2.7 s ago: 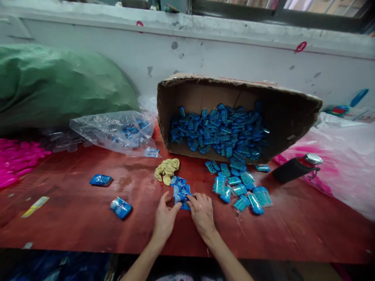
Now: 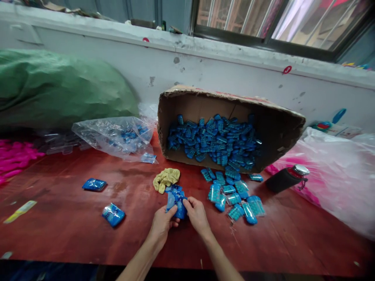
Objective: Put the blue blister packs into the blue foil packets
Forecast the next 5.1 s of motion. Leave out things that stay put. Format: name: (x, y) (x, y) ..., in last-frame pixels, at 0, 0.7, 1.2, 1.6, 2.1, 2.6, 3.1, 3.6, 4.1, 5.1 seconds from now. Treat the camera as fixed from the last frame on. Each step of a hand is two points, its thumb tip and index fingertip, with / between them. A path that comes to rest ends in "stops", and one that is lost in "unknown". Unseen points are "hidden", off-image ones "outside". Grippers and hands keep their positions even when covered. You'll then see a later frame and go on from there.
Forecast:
blue foil packet: (176, 205) (171, 211) (174, 209) (177, 213) (176, 214) (172, 214) (168, 212) (167, 212) (168, 213) (165, 210)
blue blister pack: (215, 193) (215, 193) (215, 193) (215, 190) (208, 191) (190, 211) (188, 214) (186, 217) stops
left hand: (179, 204)/(178, 208) (172, 207)/(169, 212) (178, 203)/(177, 210) (176, 209)/(175, 217) (171, 213)/(173, 217) (170, 211)/(171, 218) (166, 209)/(168, 215) (166, 209)/(168, 215) (168, 208)/(169, 213) (167, 207)/(166, 210)
right hand: (184, 199)/(184, 210) (181, 205)/(180, 200) (182, 202)/(182, 214) (209, 189)/(212, 184) (207, 190)/(206, 184) (196, 206)/(197, 199) (193, 214)/(197, 210) (189, 224)/(193, 216) (189, 226)/(192, 219) (190, 218)/(193, 217)

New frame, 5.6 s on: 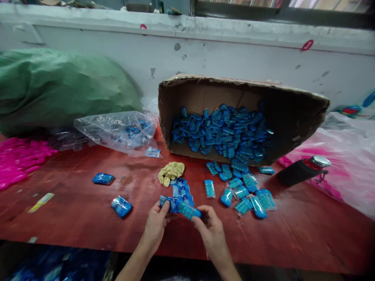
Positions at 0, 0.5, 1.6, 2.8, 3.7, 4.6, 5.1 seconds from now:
blue foil packet: (169, 204) (169, 205) (173, 206) (182, 215) (182, 207) (182, 213) (182, 209)
blue blister pack: (189, 212) (187, 214) (189, 215) (186, 226) (186, 211) (185, 216) (184, 212)
left hand: (171, 201)/(171, 202) (172, 202)/(172, 204) (173, 204)/(173, 203) (184, 218)/(191, 214) (183, 208)/(190, 207) (185, 210)/(191, 211) (179, 208)/(179, 200)
right hand: (194, 216)/(197, 211) (193, 219)/(194, 215) (194, 221)/(195, 218) (187, 239)/(184, 203) (190, 219)/(187, 206) (190, 222)/(187, 207) (189, 222)/(187, 210)

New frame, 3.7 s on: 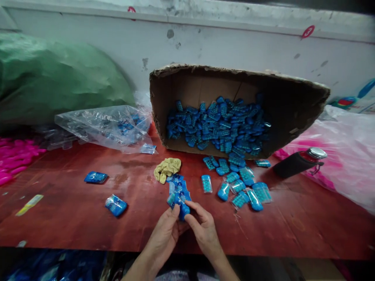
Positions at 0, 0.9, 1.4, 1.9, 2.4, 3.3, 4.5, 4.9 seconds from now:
blue foil packet: (178, 205) (178, 211) (178, 207) (176, 210) (181, 214) (178, 212) stops
blue blister pack: (182, 209) (181, 214) (181, 210) (178, 213) (182, 218) (179, 214) (178, 211) (175, 212)
left hand: (179, 206)/(186, 205) (181, 208)/(188, 208) (175, 206)/(175, 197) unknown
right hand: (186, 217)/(183, 204) (187, 220)/(184, 204) (185, 220)/(183, 208) (180, 223)/(179, 211) (180, 234)/(183, 195) (182, 229)/(184, 207) (182, 227)/(181, 203) (179, 226)/(179, 207)

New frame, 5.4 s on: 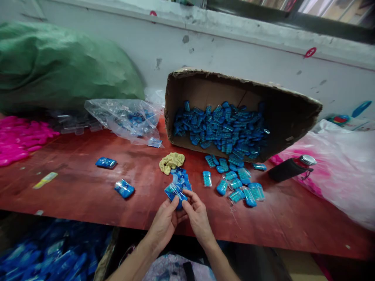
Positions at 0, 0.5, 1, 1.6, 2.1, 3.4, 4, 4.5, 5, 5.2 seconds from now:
blue foil packet: (176, 196) (125, 164) stops
blue foil packet: hidden (182, 190) (182, 190) (181, 188) (181, 187) (184, 193) (176, 197) (180, 194) (183, 194) (182, 195)
left hand: (181, 197)/(185, 196) (134, 187)/(128, 178) (172, 165)/(170, 157) (177, 194)/(172, 188) (180, 190)/(179, 189) (183, 189)/(184, 193) (174, 193)/(174, 199) (179, 190)/(180, 194) (182, 194)/(183, 196) (181, 192)/(180, 197)
right hand: (182, 201)/(181, 192) (184, 179)/(186, 167) (179, 165)/(177, 158) (188, 189)/(183, 186) (187, 194)/(180, 189) (191, 185)/(190, 197) (203, 177)/(205, 170) (196, 189)/(200, 178) (189, 192)/(193, 181) (187, 190)/(190, 182)

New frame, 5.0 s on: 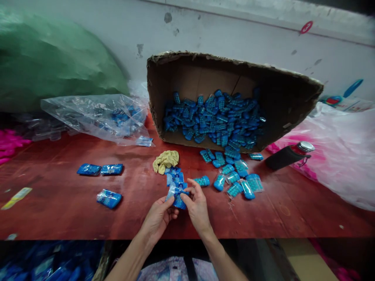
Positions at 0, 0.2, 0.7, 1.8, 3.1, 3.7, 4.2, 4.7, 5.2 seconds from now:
blue blister pack: (202, 182) (202, 182) (197, 182) (190, 202) (191, 207) (183, 204) (182, 203) (179, 205) (182, 204)
left hand: (176, 197)/(178, 199) (174, 196)/(174, 201) (168, 195)/(171, 198) (169, 193)/(172, 196) (172, 192)/(171, 193) (175, 194)/(176, 193) (179, 198)/(182, 196) (178, 200)/(186, 196) (181, 200)/(187, 198)
right hand: (183, 194)/(187, 181) (182, 193)/(184, 182) (194, 184)/(193, 174) (188, 192)/(189, 193) (187, 197)/(188, 197) (186, 197)/(183, 196) (185, 204)/(185, 189) (179, 218)/(178, 187) (183, 210)/(182, 189)

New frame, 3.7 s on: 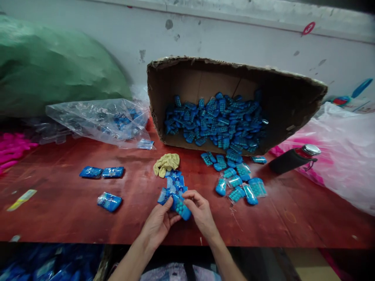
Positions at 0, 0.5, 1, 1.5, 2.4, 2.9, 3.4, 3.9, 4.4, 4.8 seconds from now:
blue foil packet: (170, 200) (176, 200) (176, 201) (178, 203) (171, 202) (175, 202) (162, 194) (106, 185) stops
blue blister pack: (182, 209) (182, 208) (178, 210) (182, 209) (173, 205) (176, 205) (163, 195) hidden hidden hidden
left hand: (174, 199)/(176, 197) (178, 202)/(182, 201) (177, 205)/(185, 201) (181, 205)/(186, 203) (172, 200)/(177, 195) (177, 202)/(181, 199) (162, 196)/(167, 195) (159, 174)/(155, 163) (161, 173)/(158, 163) (175, 199)/(171, 193)
right hand: (185, 202)/(183, 200) (184, 209)/(185, 194) (178, 223)/(178, 192) (182, 215)/(181, 193) (176, 214)/(180, 192) (178, 219)/(179, 190) (182, 207)/(181, 191) (170, 166)/(172, 158) (185, 194)/(182, 190) (182, 197)/(177, 194)

